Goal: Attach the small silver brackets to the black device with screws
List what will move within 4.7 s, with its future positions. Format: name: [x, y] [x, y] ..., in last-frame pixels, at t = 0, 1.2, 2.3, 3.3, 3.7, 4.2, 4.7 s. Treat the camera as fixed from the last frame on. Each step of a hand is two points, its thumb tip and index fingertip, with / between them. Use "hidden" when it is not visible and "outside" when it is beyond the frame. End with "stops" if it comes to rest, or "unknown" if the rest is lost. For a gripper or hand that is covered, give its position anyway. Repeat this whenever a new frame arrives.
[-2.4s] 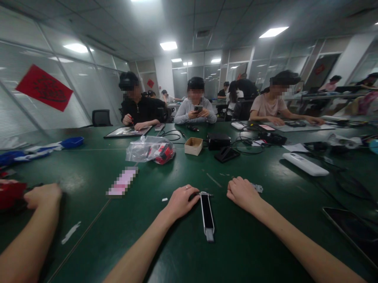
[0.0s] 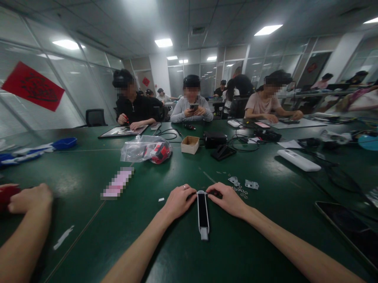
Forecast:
right hand: [210, 195]/[207, 193] [232, 181]/[229, 180] [233, 185]/[235, 187] stops

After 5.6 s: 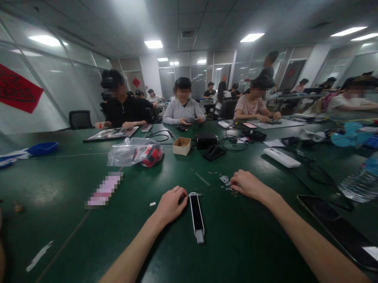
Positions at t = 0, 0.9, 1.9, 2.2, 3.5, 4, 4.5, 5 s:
left hand: [186, 197]/[187, 198] [193, 201]/[194, 200] [198, 206]/[196, 206] [194, 203]/[193, 201] [185, 199]/[185, 199] stops
right hand: [232, 185]/[231, 187] [202, 200]/[198, 201] [199, 201]/[200, 199] [200, 199]/[200, 197] [204, 196]/[202, 197] [204, 196]/[202, 197] [204, 195]/[202, 196] [224, 177]/[222, 178]

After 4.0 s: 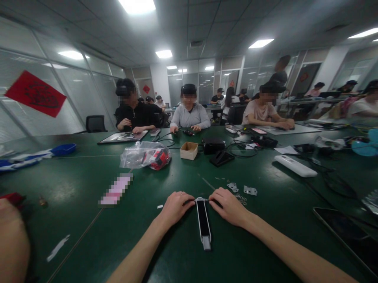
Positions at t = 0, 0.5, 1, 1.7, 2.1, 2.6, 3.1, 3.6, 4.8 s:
right hand: [211, 202]/[209, 202] [212, 201]/[209, 201] [232, 184]/[230, 184] [249, 199]/[244, 199] [249, 198]/[246, 199] [251, 197]/[248, 199] [245, 200]/[245, 201] [243, 200]/[243, 200] [211, 201]/[209, 203]

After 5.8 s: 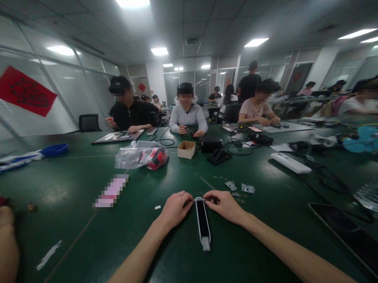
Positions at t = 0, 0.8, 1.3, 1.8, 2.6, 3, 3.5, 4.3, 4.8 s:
right hand: [207, 202]/[202, 200] [206, 203]/[203, 200] [206, 202]/[203, 201] [208, 203]/[204, 199] [246, 188]/[244, 190] [244, 194]/[241, 196] [241, 194]/[241, 198] [225, 191]/[226, 193] [211, 197]/[208, 199]

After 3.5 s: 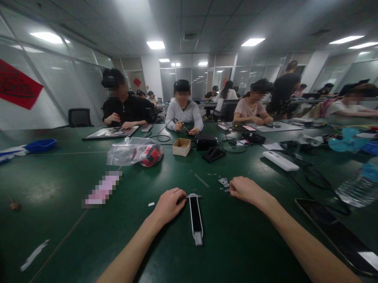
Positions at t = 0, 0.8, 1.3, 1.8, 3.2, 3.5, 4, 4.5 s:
right hand: [233, 190]/[234, 194] [218, 187]/[219, 190] [204, 193]/[202, 195] [203, 194]/[200, 196] [206, 195]/[202, 190] [228, 185]/[228, 187] [233, 196]/[232, 197] [212, 195]/[212, 197]

